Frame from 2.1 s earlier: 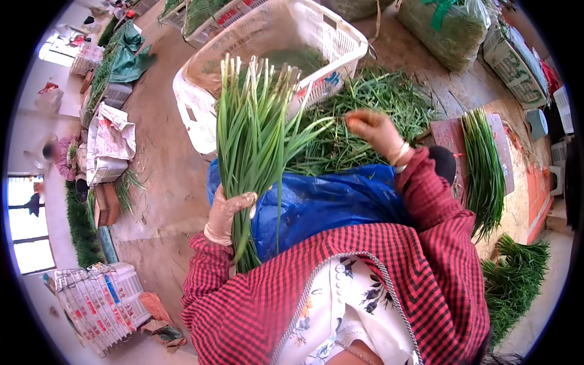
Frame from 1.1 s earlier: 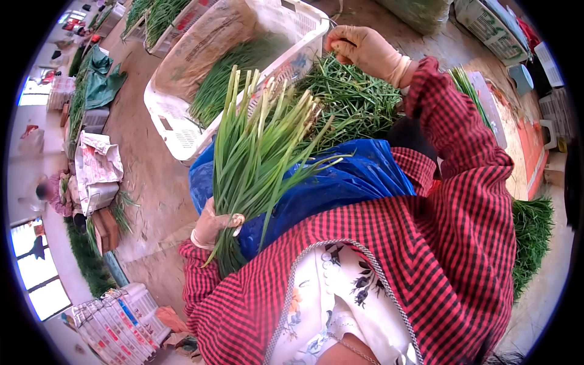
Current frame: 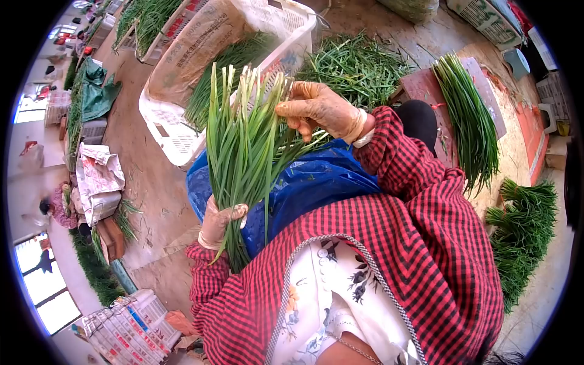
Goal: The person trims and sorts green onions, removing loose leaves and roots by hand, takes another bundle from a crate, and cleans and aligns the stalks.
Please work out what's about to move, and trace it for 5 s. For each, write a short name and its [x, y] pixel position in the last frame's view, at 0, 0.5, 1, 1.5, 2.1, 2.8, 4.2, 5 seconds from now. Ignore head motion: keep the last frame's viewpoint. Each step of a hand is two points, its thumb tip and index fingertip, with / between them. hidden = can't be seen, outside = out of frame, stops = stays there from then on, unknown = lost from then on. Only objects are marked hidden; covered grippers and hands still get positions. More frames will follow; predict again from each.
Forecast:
bunch of green onions: [243, 160] [245, 157] [211, 152] [254, 88] [332, 74] [320, 83] [317, 99] [298, 112]
left hand: [244, 208]/[241, 192] [245, 208]/[243, 191] [220, 202]/[215, 185] [263, 123]/[226, 91] [220, 86]/[215, 74] [282, 124]/[285, 113] [226, 87]/[227, 70] [214, 98]/[243, 81]
right hand: [280, 109]/[277, 109] [293, 95]/[295, 94] [363, 33]/[349, 32] [256, 87]/[245, 74] [323, 72]/[299, 77] [320, 84]/[297, 100] [325, 103]/[306, 117] [301, 115]/[289, 122]

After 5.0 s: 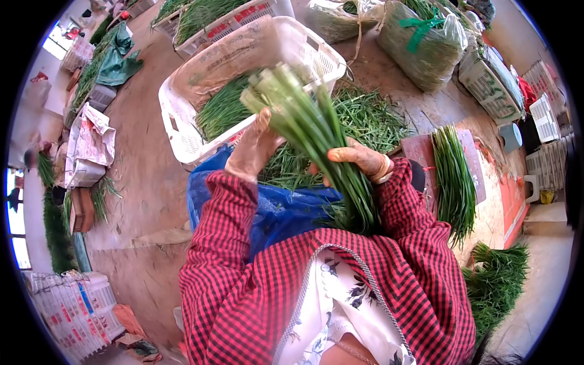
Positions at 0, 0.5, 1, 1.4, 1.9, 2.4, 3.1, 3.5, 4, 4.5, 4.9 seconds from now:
bunch of green onions: [327, 146] [299, 159] [251, 140] [231, 127] [236, 141] [246, 167] [244, 179] [242, 183] stops
left hand: [263, 110]/[285, 105] [269, 105]/[282, 87] [158, 112]/[165, 103] [142, 157]/[147, 145] [149, 164]/[153, 159] [150, 166]/[155, 158] [148, 169]/[154, 162] [146, 176]/[153, 173] stops
right hand: [330, 149]/[313, 152] [300, 163]/[289, 169] [351, 146]/[342, 138] [365, 133]/[360, 136] [298, 167]/[294, 173] [326, 129]/[319, 115] [344, 178]/[317, 160] [352, 176]/[347, 175] [316, 167]/[314, 166] [306, 177]/[309, 174] [347, 140]/[342, 136]

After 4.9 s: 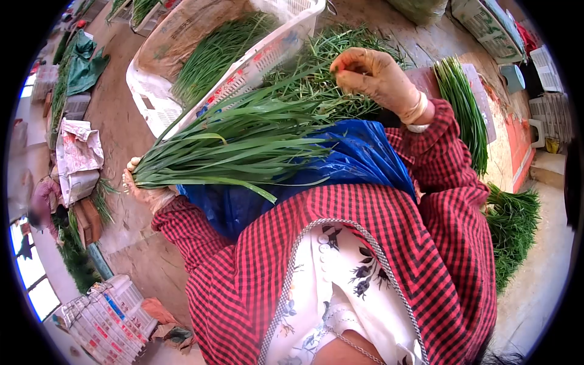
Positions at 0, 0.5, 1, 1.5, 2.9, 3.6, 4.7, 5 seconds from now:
bunch of green onions: [228, 148] [221, 154] [226, 158] [229, 175] [205, 184] [203, 183] [210, 176] [212, 177]
left hand: [126, 172]/[132, 167] [124, 170]/[133, 165] [122, 173]/[131, 170] [115, 194]/[122, 197] [113, 195]/[117, 196] [111, 198]/[116, 198] [113, 190]/[117, 187] [114, 189]/[118, 186]
right hand: [336, 76]/[329, 72] [242, 143]/[253, 156] [305, 82]/[286, 61] [356, 63]/[344, 43] [249, 172]/[252, 170] [232, 199]/[238, 192] [283, 122]/[275, 123] [324, 99]/[330, 99]

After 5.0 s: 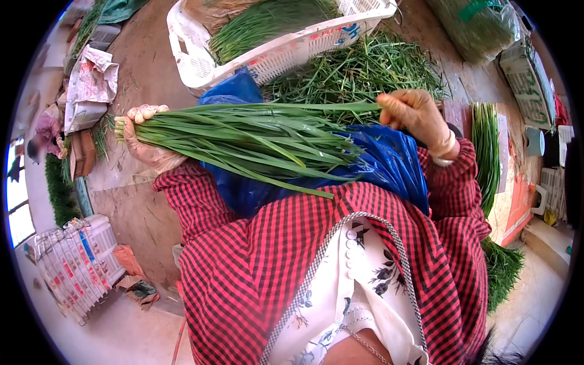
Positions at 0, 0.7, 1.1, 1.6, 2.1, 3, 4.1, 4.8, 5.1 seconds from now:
bunch of green onions: [242, 139] [235, 130] [211, 141] [231, 165] [230, 171] [234, 169] [236, 163] [234, 86] [239, 85]
left hand: [127, 122]/[132, 119] [124, 118]/[134, 117] [117, 128]/[125, 129] [95, 184]/[97, 181] [95, 177]/[96, 174] [93, 184]/[95, 182] [94, 187]/[96, 184] [162, 141]/[165, 130] [185, 135]/[179, 130]
right hand: [385, 100]/[387, 102] [304, 125]/[311, 136] [280, 122]/[279, 132] [378, 90]/[372, 79] [338, 104]/[333, 103] [348, 159]/[345, 154] [329, 153]/[323, 145] [376, 98]/[369, 85] [339, 129]/[332, 128]

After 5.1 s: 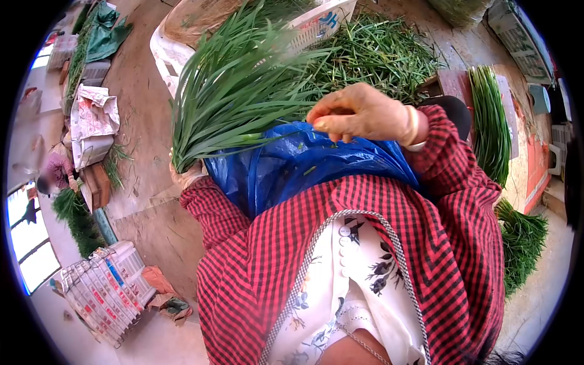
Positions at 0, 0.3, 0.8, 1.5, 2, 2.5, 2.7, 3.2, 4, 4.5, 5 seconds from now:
bunch of green onions: [233, 96] [231, 92] [240, 87] [220, 75] [227, 73] [240, 85] [246, 81] [251, 71] [212, 80] [221, 90] [234, 101]
left hand: [190, 152]/[183, 149] [185, 147]/[183, 144] [178, 146]/[179, 136] [164, 144]/[167, 133] [161, 141]/[163, 130] [158, 127]/[160, 118] [161, 121]/[164, 112] [163, 120]/[166, 110] [159, 151]/[163, 141] [165, 143]/[161, 135] [184, 141]/[175, 141]
right hand: [319, 122]/[316, 121] [282, 120]/[288, 105] [288, 93]/[287, 90] [321, 121]/[297, 95] [268, 122]/[257, 116] [280, 94]/[266, 92] [292, 95]/[283, 95] [264, 99]/[265, 100] [352, 67]/[345, 61] [331, 38]/outside [350, 42]/[340, 54]

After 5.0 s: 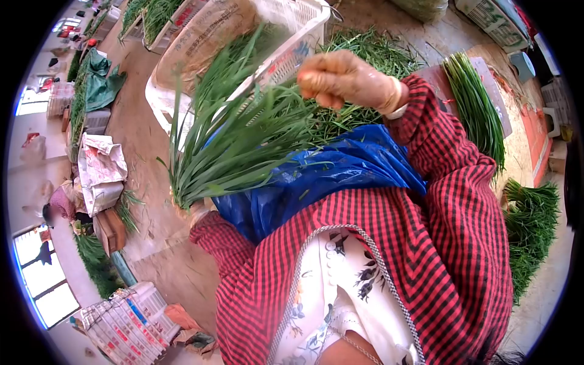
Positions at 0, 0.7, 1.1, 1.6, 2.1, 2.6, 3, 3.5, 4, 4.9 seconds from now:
bunch of green onions: [230, 141] [220, 144] [223, 142] [223, 147] [223, 156] [225, 159] [227, 157] [229, 155] [230, 161] [231, 167]
left hand: [190, 184]/[182, 185] [194, 188]/[185, 186] [197, 192]/[190, 187] [182, 187]/[186, 182] [179, 188]/[183, 181] [180, 194]/[184, 186] stops
right hand: [304, 79]/[300, 91] [254, 106]/[253, 117] [338, 94]/[338, 79] [296, 131]/[303, 141] [307, 120]/[301, 116] [282, 136]/[279, 136] [311, 104]/[304, 97] [287, 141]/[293, 150] [336, 107]/[324, 98] [331, 114]/[320, 105]

